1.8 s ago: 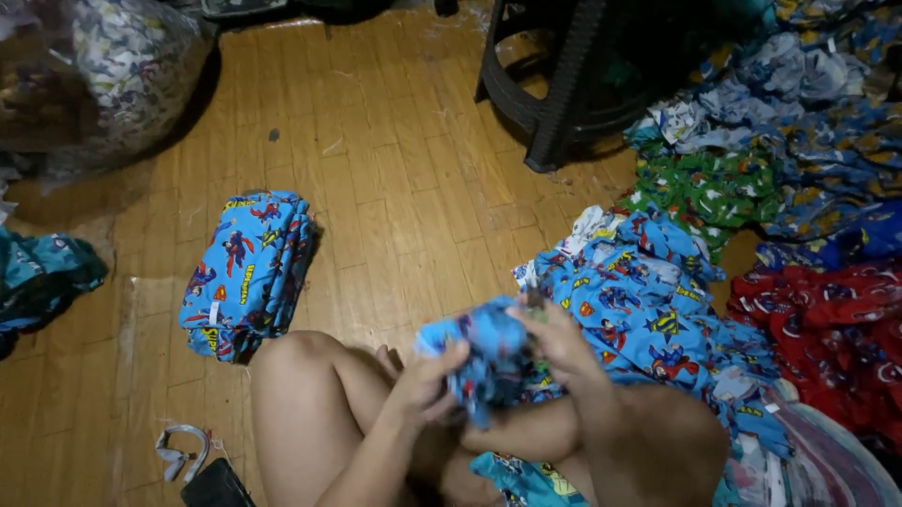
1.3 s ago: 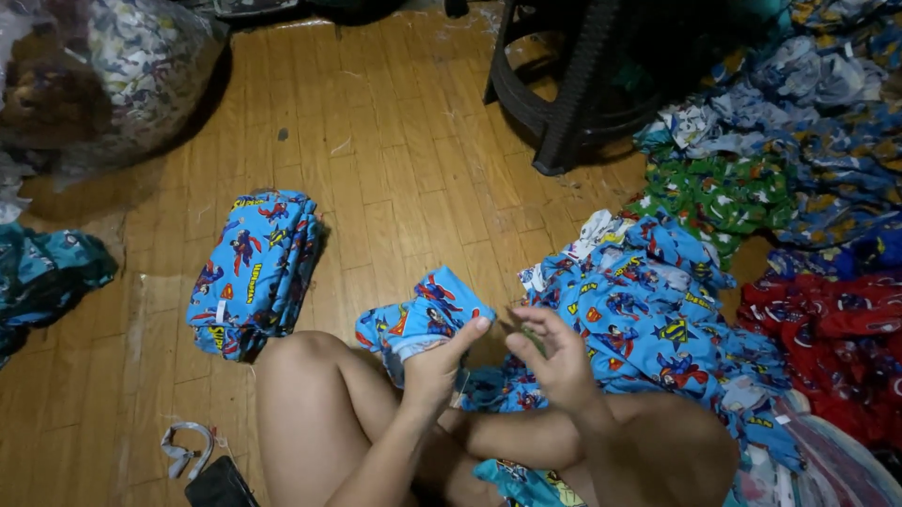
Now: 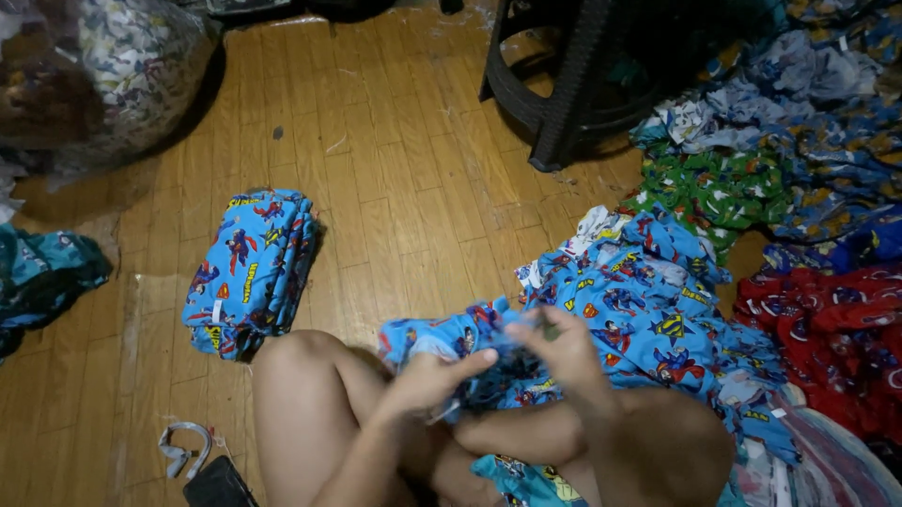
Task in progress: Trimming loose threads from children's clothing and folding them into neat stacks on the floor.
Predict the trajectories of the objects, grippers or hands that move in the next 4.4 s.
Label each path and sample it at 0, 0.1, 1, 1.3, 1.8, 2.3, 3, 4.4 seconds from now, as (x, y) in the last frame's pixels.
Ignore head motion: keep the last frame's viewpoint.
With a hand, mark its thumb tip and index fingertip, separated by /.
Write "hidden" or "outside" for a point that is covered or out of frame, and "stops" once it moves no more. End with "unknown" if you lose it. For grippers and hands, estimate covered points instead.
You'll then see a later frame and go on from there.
blue Superman T-shirt: (458, 349) (480, 346) (475, 323) (465, 314) (412, 333) (413, 284) (360, 170) (278, 369)
green-handled thread snips: (544, 328) (589, 303) (516, 333) (601, 259) (623, 240) (626, 224) hidden hidden
left hand: (487, 358)/(487, 354) (461, 329)/(460, 331) (453, 299)/(469, 302) (419, 341)/(414, 333) (337, 322)/(358, 312) (285, 270)/(290, 257) (190, 222)/(222, 198) (381, 274)/(387, 255)
right hand: (514, 332)/(516, 325) (556, 305)/(566, 307) (489, 334)/(493, 317) (559, 273)/(567, 258) (638, 264)/(616, 234) (626, 235)/(617, 238) (679, 121)/(684, 110) (672, 309)/(684, 302)

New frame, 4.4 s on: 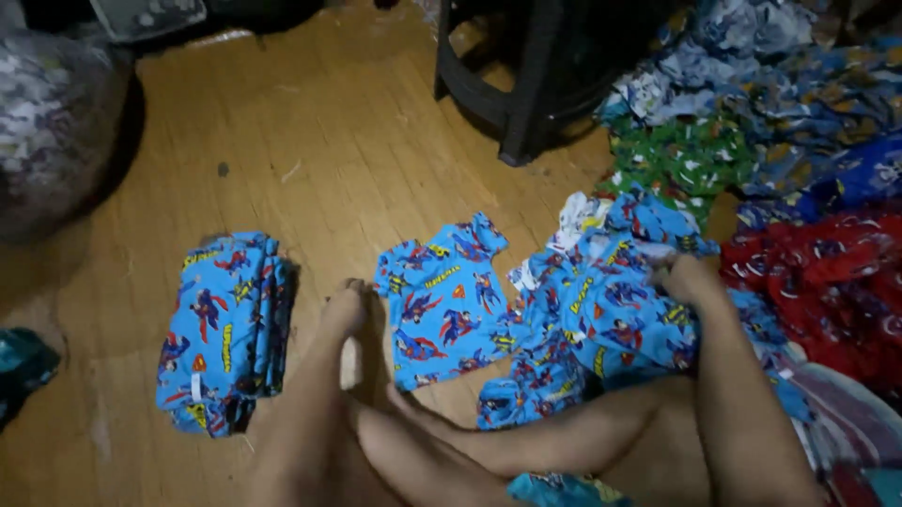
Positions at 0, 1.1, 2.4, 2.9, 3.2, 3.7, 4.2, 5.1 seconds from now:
blue Superman shorts: (627, 303) (602, 350) (503, 373) (517, 357) (517, 358) (502, 338) stops
green-handled thread snips: hidden (749, 285) hidden (569, 361) (585, 366) (561, 387) stops
left hand: (363, 303)/(364, 281) (574, 333)/(521, 349) (479, 395)/(497, 294) (515, 383)/(516, 312) (507, 382)/(499, 312) (505, 375)/(486, 312) (511, 383)/(504, 333) (506, 381)/(500, 334)
right hand: (650, 276)/(658, 267) (717, 325)/(689, 276) outside (556, 385)/(551, 336) (566, 381)/(563, 344) (536, 398)/(550, 359) (544, 403)/(555, 362) (536, 401)/(549, 360)

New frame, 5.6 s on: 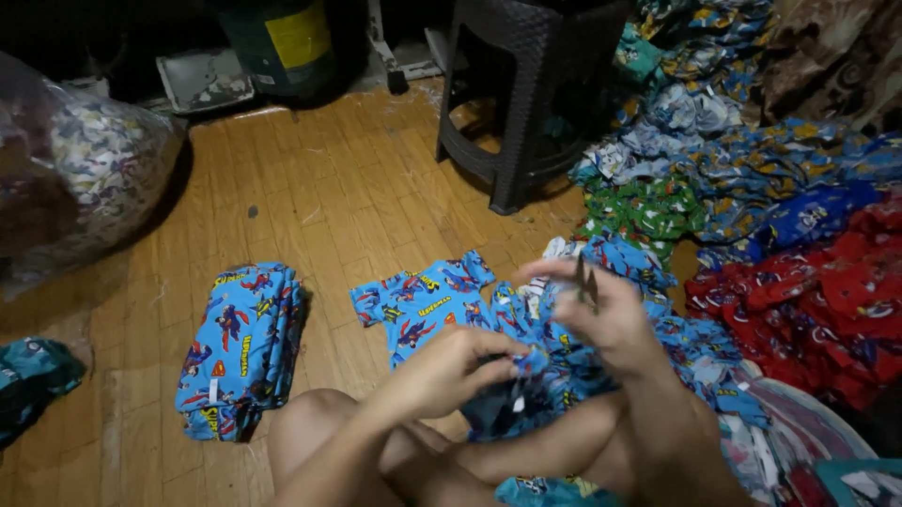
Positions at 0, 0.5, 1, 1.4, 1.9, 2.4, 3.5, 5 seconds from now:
blue Superman T-shirt: (427, 310) (427, 310) (427, 310) (427, 310) (427, 310) (427, 310) (427, 310) (409, 284)
blue Superman shorts: (519, 383) (475, 426) (509, 292) (439, 277) outside (344, 491) (430, 295) hidden
green-handled thread snips: (585, 287) (583, 348) (652, 261) (533, 274) (488, 390) (464, 453) (485, 302) (492, 312)
left hand: (507, 372)/(523, 359) (441, 407)/(434, 404) (397, 279)/(383, 263) (369, 230)/(341, 182) (240, 428)/(221, 384) (377, 413)/(354, 367) (402, 297)/(391, 291) (388, 303)/(340, 306)
right hand: (555, 309)/(527, 273) (565, 385)/(540, 354) (634, 287)/(627, 271) (480, 278)/(502, 260) outside (439, 477)/(444, 453) (465, 296)/(477, 304) (467, 307)/(484, 308)

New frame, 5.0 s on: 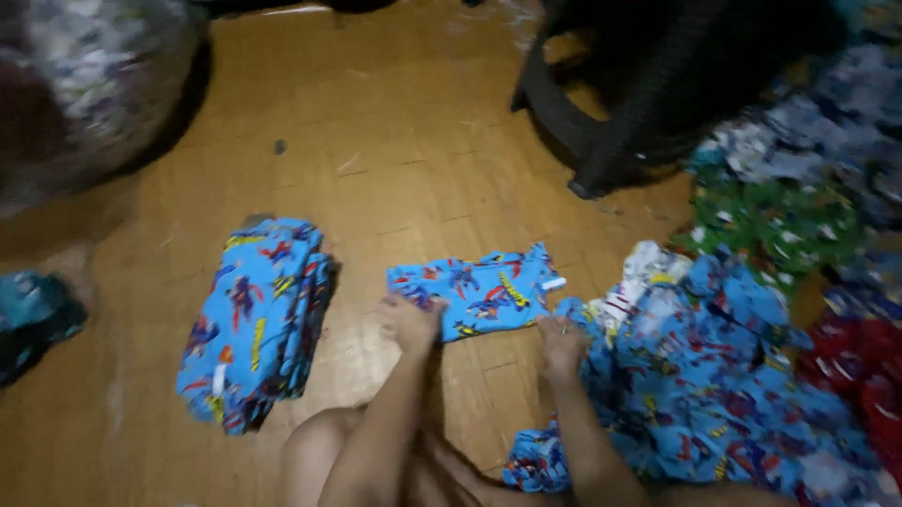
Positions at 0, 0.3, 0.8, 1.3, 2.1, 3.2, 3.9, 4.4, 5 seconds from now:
blue Superman T-shirt: (476, 294) (461, 286) (242, 321) (295, 418) stops
green-handled thread snips: (564, 328) (500, 302) (357, 245) hidden hidden hidden hidden outside outside
left hand: (443, 301)/(387, 295) (431, 285)/(419, 287) (229, 364)/(186, 371) (245, 422)/(236, 408) (285, 423)/(263, 401) outside/(587, 491) (524, 453)/(518, 439) outside outside
right hand: (535, 317)/(554, 319) (509, 287)/(519, 293) (329, 256)/(344, 255) (562, 383)/(567, 371) (735, 406)/(733, 398) outside (894, 436)/(882, 437) outside outside

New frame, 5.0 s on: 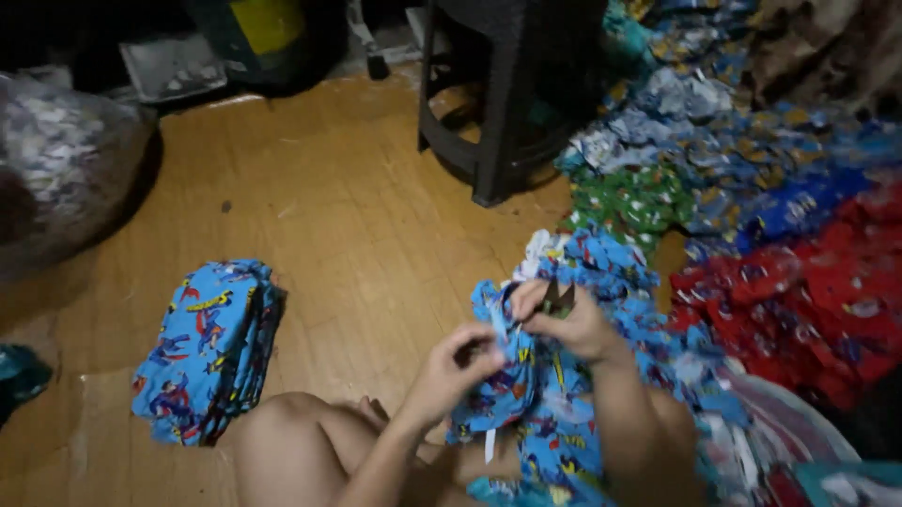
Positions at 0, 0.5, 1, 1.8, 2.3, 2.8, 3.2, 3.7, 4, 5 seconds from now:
green-handled thread snips: (558, 300) (524, 332) (519, 334) (528, 319) (504, 320) (490, 343) (496, 341) (493, 335) (497, 349) (524, 323)
blue Superman garment with white tag: (500, 366) (479, 374) (480, 381) (470, 366) (449, 373) (441, 361) (447, 362) (449, 364) (452, 365) (468, 365)
left hand: (503, 359)/(498, 344) (481, 353)/(475, 348) (455, 334)/(458, 344) (446, 359)/(427, 349) (458, 347)/(435, 346) (449, 355)/(435, 354) (453, 356)/(442, 355) (453, 361)/(444, 363) (459, 356)/(452, 361) (447, 370)/(442, 363)
right hand: (520, 326)/(520, 319) (504, 361)/(496, 333) (495, 364)/(490, 346) (505, 331)/(501, 323) (487, 331)/(486, 302) (475, 356)/(470, 333) (482, 348)/(475, 335) (493, 348)/(483, 326) (488, 360)/(478, 343) (496, 333)/(498, 338)

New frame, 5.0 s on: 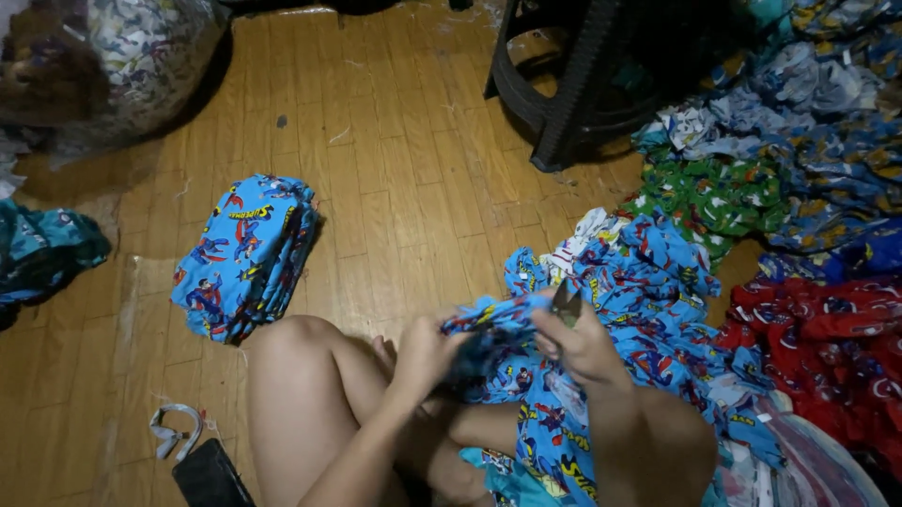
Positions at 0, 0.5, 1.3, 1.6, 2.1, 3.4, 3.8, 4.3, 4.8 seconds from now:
green-handled thread snips: (565, 306) (579, 292) (558, 299) (522, 302) (518, 322) (530, 320) (707, 278) (597, 298) (570, 303)
blue Superman garment with white tag: (493, 335) (511, 337) (481, 331) (443, 300) (438, 296) (454, 305) (544, 319) (494, 347) (492, 321)
left hand: (470, 336)/(467, 327) (474, 310)/(491, 319) (500, 333)/(485, 308) (474, 300)/(443, 286) (480, 308)/(444, 290) (491, 318)/(456, 297) (430, 336)/(411, 365) (428, 287)/(457, 333) (465, 312)/(472, 307)
right hand: (532, 310)/(532, 315) (567, 291)/(577, 323) (526, 300)/(533, 269) (517, 314)/(515, 266) (494, 328)/(500, 307) (508, 318)/(508, 307) (675, 255)/(679, 266) (559, 311)/(564, 294) (539, 305)/(538, 311)

